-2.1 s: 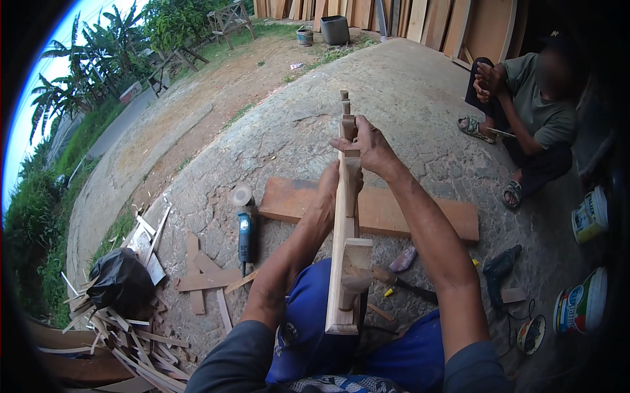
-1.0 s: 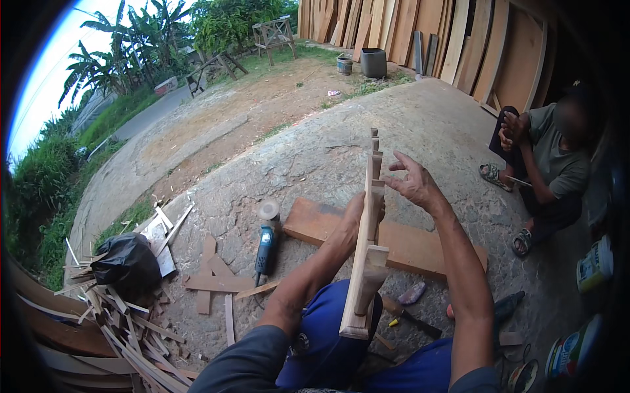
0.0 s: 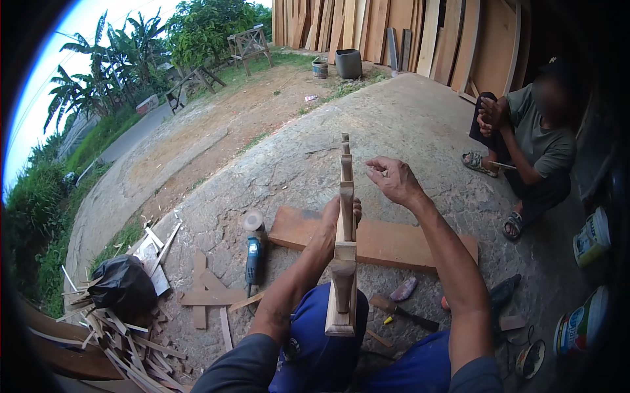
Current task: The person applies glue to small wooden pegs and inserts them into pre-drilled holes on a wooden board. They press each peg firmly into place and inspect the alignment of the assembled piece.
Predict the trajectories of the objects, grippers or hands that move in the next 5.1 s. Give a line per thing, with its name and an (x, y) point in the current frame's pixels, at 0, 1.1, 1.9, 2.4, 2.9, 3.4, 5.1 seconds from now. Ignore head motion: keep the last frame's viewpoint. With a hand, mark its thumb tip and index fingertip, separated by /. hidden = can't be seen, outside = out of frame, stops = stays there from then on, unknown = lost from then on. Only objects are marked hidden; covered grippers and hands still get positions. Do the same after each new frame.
long wooden rail with forked pegs: (345, 214) (358, 215) (356, 217) (356, 215) (353, 215) (351, 215) (336, 177)
left hand: (347, 192)/(352, 199) (357, 196)/(365, 200) (356, 195)/(364, 199) (357, 195)/(362, 200) (351, 193)/(359, 202) (348, 193)/(355, 201) (312, 194)/(347, 187)
right hand: (369, 173)/(369, 164) (355, 178)/(363, 172) (354, 178)/(365, 175) (350, 183)/(361, 174) (359, 190)/(369, 166) (364, 188)/(373, 165) (381, 233)/(381, 220)

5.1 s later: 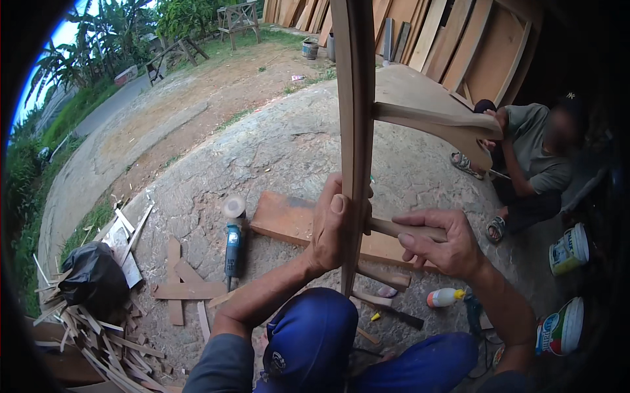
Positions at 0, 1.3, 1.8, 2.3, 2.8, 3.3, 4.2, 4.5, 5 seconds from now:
long wooden rail with forked pegs: (355, 172) (375, 218) (373, 218) (366, 204) (361, 199) (350, 187) (341, 174) (340, 181) (356, 191)
left hand: (333, 192)/(365, 185) (355, 230)/(383, 229) (356, 229)/(383, 229) (350, 226)/(374, 232) (344, 215)/(373, 223) (331, 184)/(363, 200) (339, 141)/(347, 147) (339, 150)/(347, 158) (355, 166)/(364, 171)
right hand: (403, 240)/(396, 223) (398, 272)/(395, 266) (397, 270)/(393, 264) (398, 263)/(392, 257) (400, 259)/(394, 253) (455, 245)/(435, 200) (442, 239)/(422, 217) (431, 231)/(416, 209) (403, 141)/(389, 137)

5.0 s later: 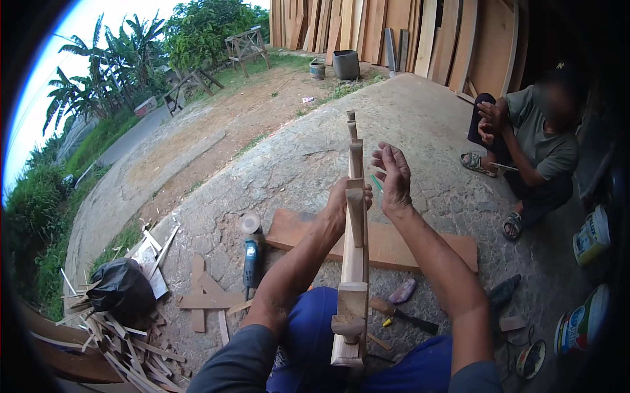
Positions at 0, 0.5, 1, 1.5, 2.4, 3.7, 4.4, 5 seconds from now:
long wooden rail with forked pegs: (355, 201) (353, 205) (352, 209) (350, 210) (351, 212) (352, 216) (327, 184) (306, 201)
left hand: (352, 178)/(360, 182) (354, 172)/(366, 171) (355, 175)/(368, 175) (355, 177)/(366, 178) (350, 190)/(363, 194) (345, 186)/(356, 192) (308, 171)/(336, 179) (290, 195)/(327, 203)
right hand: (384, 148)/(374, 146) (341, 159)/(357, 149) (342, 162)/(356, 159) (340, 166)/(354, 161) (355, 165)/(362, 165) (344, 184)/(356, 183) (370, 213)/(361, 208) (361, 256)/(350, 238)

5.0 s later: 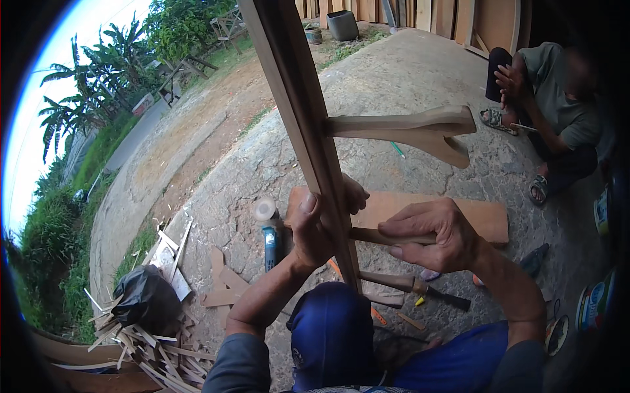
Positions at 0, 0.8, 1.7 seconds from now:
long wooden rail with forked pegs: (328, 192) (330, 235) (324, 260)
left hand: (308, 192)/(354, 191) (322, 261)/(360, 245) (320, 281)/(352, 270)
right hand: (399, 251)/(385, 230) (398, 292)/(385, 280) (385, 302)/(375, 293)

